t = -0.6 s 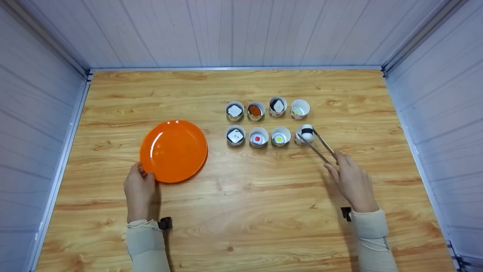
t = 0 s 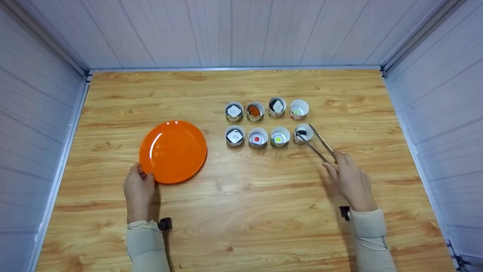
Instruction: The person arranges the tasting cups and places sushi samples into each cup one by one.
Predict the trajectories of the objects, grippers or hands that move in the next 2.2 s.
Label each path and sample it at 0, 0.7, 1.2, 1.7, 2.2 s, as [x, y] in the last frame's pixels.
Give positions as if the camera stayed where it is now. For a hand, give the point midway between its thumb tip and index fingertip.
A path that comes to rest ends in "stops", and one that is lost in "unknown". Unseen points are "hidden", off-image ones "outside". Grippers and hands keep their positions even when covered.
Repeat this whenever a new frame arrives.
metal tongs: [319, 147] [273, 140] [229, 144] [202, 151] [197, 158]
right hand: [325, 158] [283, 150] [242, 150] [216, 156] [211, 161]

